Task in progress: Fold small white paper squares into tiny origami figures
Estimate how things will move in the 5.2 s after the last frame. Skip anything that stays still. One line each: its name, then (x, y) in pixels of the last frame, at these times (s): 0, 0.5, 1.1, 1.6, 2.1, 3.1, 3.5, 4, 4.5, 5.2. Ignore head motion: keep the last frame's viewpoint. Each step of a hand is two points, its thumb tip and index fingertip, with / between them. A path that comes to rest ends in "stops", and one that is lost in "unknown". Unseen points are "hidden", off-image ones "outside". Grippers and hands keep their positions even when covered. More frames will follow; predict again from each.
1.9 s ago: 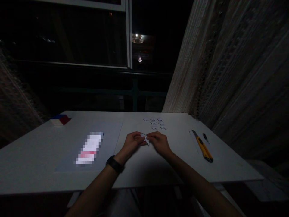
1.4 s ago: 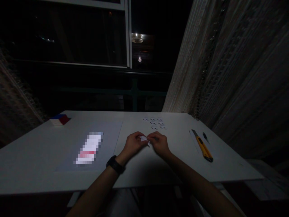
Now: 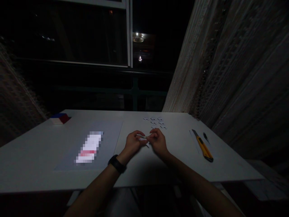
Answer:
right hand: (147, 137)/(151, 133) (148, 141)/(150, 138) (144, 140)/(148, 135) (147, 141)/(148, 134) (147, 143)/(147, 137) (147, 138)/(149, 137) (147, 139)/(148, 139) (147, 142)/(148, 138) (148, 140)/(149, 135) (150, 141)/(151, 138)

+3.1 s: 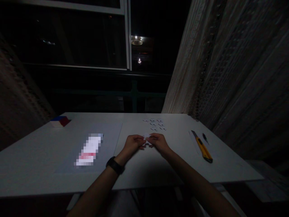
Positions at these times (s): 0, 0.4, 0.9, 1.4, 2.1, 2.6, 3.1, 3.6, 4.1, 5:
right hand: (147, 139)/(148, 139) (146, 140)/(148, 140) (146, 143)/(148, 139) (147, 142)/(149, 137) (149, 142)/(150, 139) (149, 143)/(150, 140) (153, 135)/(150, 136) (148, 141)/(147, 137) (149, 142)/(147, 138) (149, 137)/(149, 140)

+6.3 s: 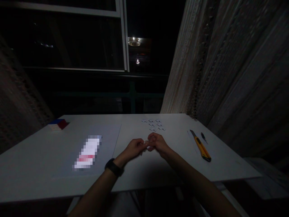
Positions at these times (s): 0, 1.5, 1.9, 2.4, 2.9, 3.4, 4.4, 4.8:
small white origami paper: (147, 143) (146, 143) (143, 141) (143, 137) (142, 139) (143, 139) (143, 140) (141, 142)
left hand: (148, 143)/(146, 149) (146, 144)/(144, 146) (148, 147)/(146, 140) (145, 140)/(145, 133) (144, 141)/(144, 139) (146, 142)/(144, 136) (145, 141)/(147, 138) (140, 137)/(140, 141)
right hand: (146, 143)/(149, 139) (143, 145)/(143, 143) (144, 139)/(142, 140) (144, 138)/(139, 137) (142, 142)/(138, 141) (141, 142)/(138, 141) (141, 142)/(140, 140) (140, 141)/(142, 137)

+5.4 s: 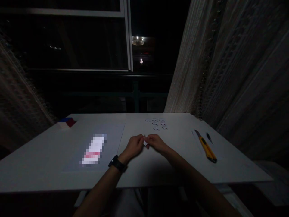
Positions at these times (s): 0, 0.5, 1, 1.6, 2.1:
small white origami paper: (145, 142) (145, 141) (144, 137) (145, 136) (143, 138)
left hand: (144, 138)/(144, 144) (144, 138)/(143, 145) (140, 132)/(143, 140) (143, 134)/(142, 139) (144, 133)/(144, 139)
right hand: (144, 138)/(147, 144) (145, 138)/(147, 144) (147, 133)/(147, 141) (150, 132)/(148, 131) (147, 137)/(147, 136)

